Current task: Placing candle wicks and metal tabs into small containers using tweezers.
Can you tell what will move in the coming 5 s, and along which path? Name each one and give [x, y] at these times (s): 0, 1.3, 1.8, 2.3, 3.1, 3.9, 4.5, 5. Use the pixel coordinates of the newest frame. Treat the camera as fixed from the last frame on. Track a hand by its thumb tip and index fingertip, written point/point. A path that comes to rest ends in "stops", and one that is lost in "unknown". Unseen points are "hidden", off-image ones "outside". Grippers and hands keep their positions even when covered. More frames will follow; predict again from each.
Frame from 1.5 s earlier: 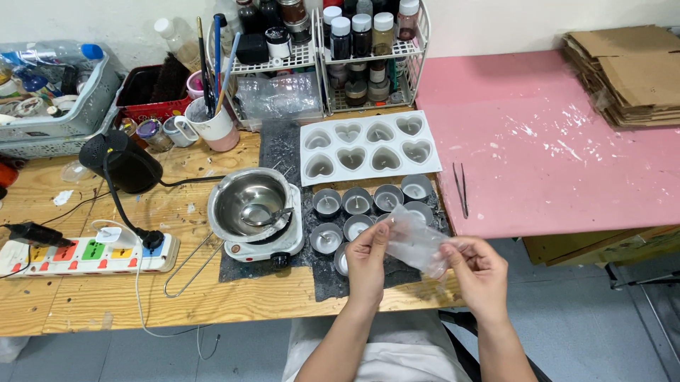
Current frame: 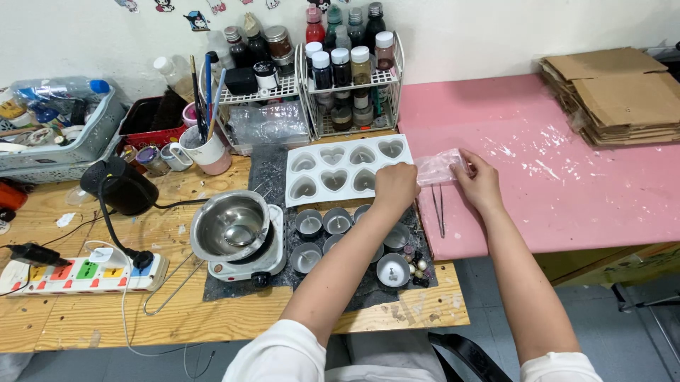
metal tweezers: [439, 210] [456, 223] [439, 246] [453, 261] [412, 256] [400, 266] [439, 261] [430, 264]
left hand: [409, 185]/[407, 181] [378, 291]/[377, 279] [380, 297]/[373, 268] [381, 298]/[372, 260] stops
right hand: [452, 168]/[461, 151] [459, 234]/[469, 228] [454, 265]/[458, 251] [459, 259]/[452, 260] [414, 255]/[423, 253] [399, 278]/[403, 267] [439, 269]/[446, 258] [429, 274]/[436, 264]

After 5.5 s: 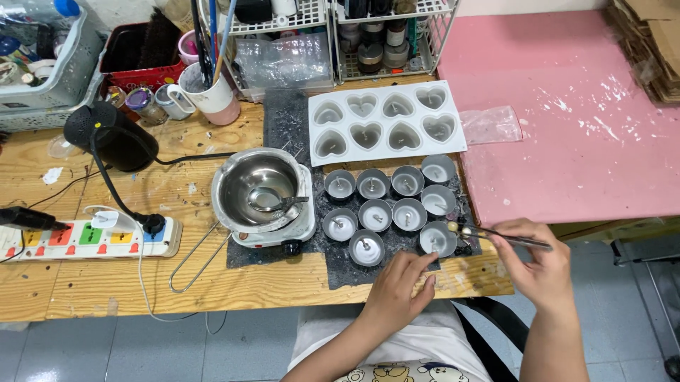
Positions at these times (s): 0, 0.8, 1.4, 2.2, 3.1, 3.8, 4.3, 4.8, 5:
metal tweezers: [504, 238] [442, 219] [460, 217] [510, 235] [477, 210] [469, 206] [504, 211] [548, 238] [521, 252]
small yellow charm: [453, 226] hidden hidden [421, 224] stops
left hand: [432, 280]/[432, 254] [416, 246]/[416, 201] [417, 244]/[418, 196] [406, 251]/[407, 204] [427, 246]/[430, 193] [437, 233]/[444, 179] [440, 234]/[440, 179] [444, 240]/[446, 185] [439, 243]/[444, 199]
right hand: [496, 238]/[507, 229] [435, 224]/[441, 216] [452, 225]/[457, 215] [502, 238]/[511, 231] [475, 211]/[481, 205] [458, 210]/[466, 201] [491, 212]/[499, 207] [541, 233]/[552, 231] [515, 252]/[524, 247]

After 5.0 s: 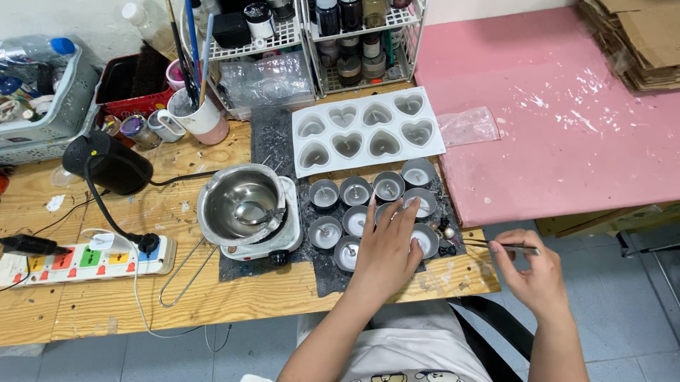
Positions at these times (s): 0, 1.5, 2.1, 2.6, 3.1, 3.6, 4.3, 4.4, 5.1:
metal tweezers: [500, 246] [491, 262] [491, 263] [490, 263] [458, 210] [445, 204] [499, 210] [502, 223] [490, 226]
small purple charm: hidden [432, 252] [428, 257] [429, 258] [423, 204] stops
left hand: [414, 242]/[414, 199] [413, 261]/[422, 251] [417, 263]/[420, 244] [417, 263]/[418, 245] [407, 253]/[402, 235] [404, 251]/[400, 233] [404, 256]/[399, 237] [405, 259]/[401, 240] [341, 278]/[335, 262]
right hand: [494, 246]/[502, 241] [483, 261]/[498, 258] [485, 262]/[497, 258] [480, 262]/[493, 260] [452, 209]/[469, 204] [440, 206]/[451, 200] [488, 211]/[506, 208] [494, 220]/[513, 216] [482, 222]/[498, 224]

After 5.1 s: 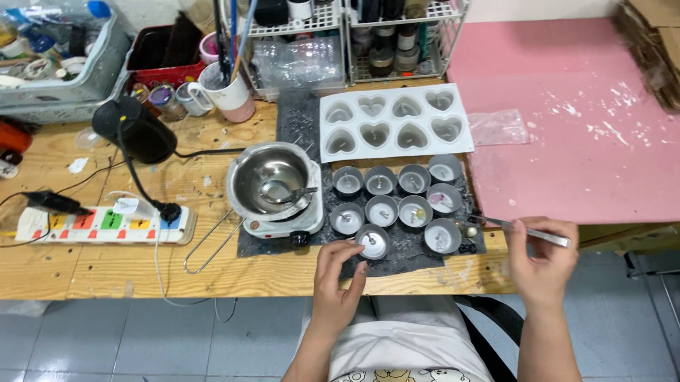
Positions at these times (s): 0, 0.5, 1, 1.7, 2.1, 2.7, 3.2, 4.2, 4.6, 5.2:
metal tweezers: [521, 229] [442, 228] [399, 214] [403, 223] [402, 222] [458, 226] [508, 263] [514, 220] [512, 237] [476, 264]
black bow charm: [473, 219] [402, 219] [377, 215] [380, 221] [379, 221] [381, 219] stops
black bow charm: [467, 248] [467, 248] [467, 248] [467, 248] [467, 248] [467, 248] [467, 248] [464, 206] [463, 225] [431, 253]
left hand: [366, 266]/[362, 249] [370, 267]/[360, 245] [366, 241]/[366, 220] [376, 233]/[377, 218] [378, 233]/[376, 219] [375, 233]/[377, 212] [436, 284]/[445, 270] [396, 234]/[396, 214] [380, 249]/[378, 227] [380, 266]/[360, 233]
right hand: [512, 224]/[529, 227] [434, 227]/[449, 223] [388, 216]/[401, 210] [396, 226]/[403, 217] [396, 225]/[403, 218] [448, 226]/[465, 218] [507, 270]/[516, 260] [506, 219]/[523, 216] [503, 232]/[522, 231] [468, 260]/[485, 258]

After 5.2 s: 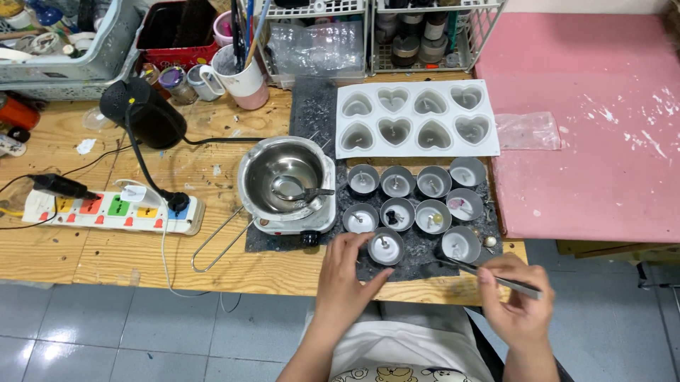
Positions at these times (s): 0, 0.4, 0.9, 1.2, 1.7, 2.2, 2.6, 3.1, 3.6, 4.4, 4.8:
metal tweezers: [493, 278] [429, 266] [411, 269] [415, 266] [418, 261] [565, 264] [544, 268] [524, 268] [515, 278] [564, 246] [550, 203]
black bow charm: [445, 262] [393, 254] stops
small dark bead: hidden hidden hidden hidden hidden hidden hidden hidden hidden [499, 225] [492, 189]
left hand: [389, 272]/[371, 237] [383, 281]/[372, 257] [383, 282]/[379, 260] [386, 279]/[380, 257] [386, 275]/[381, 257] [388, 278]/[384, 256] [394, 271]/[393, 249] [415, 282]/[422, 275] [417, 279]/[424, 271] [403, 255]/[409, 242] [430, 181]/[415, 158]
right hand: [484, 273]/[504, 273] [420, 269]/[431, 263] [402, 280]/[409, 269] [407, 274]/[416, 267] [410, 268]/[418, 259] [544, 260]/[569, 262] [532, 267]/[551, 264] [512, 267]/[528, 265] [502, 276]/[518, 273] [560, 240]/[586, 248] [548, 203]/[573, 209]

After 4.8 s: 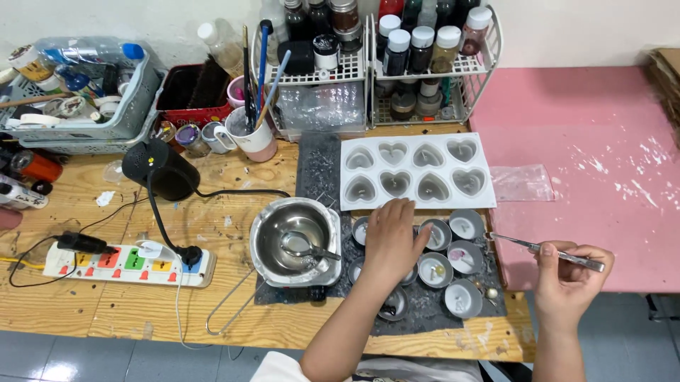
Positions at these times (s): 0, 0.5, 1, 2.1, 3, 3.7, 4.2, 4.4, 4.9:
metal tweezers: [549, 251] [440, 135] [422, 134] [416, 140] [516, 162] [520, 286] [519, 286] [521, 285] [524, 286]
small dark bead: [492, 235] [410, 154] [403, 156] stops
left hand: [429, 231]/[414, 208] [426, 229]/[405, 204] [424, 231]/[404, 206] [425, 232]/[404, 205] [428, 235]/[421, 209] [452, 262]/[456, 235] [454, 260]/[455, 235] [455, 261]/[455, 236] [448, 260]/[448, 233]
right hand: [547, 251]/[573, 258] [439, 131]/[452, 122] [418, 133]/[431, 124] [412, 142]/[420, 132] [512, 165]/[526, 158] [518, 294]/[528, 282] [516, 292]/[522, 281] [517, 290]/[524, 281] [521, 293]/[531, 283]

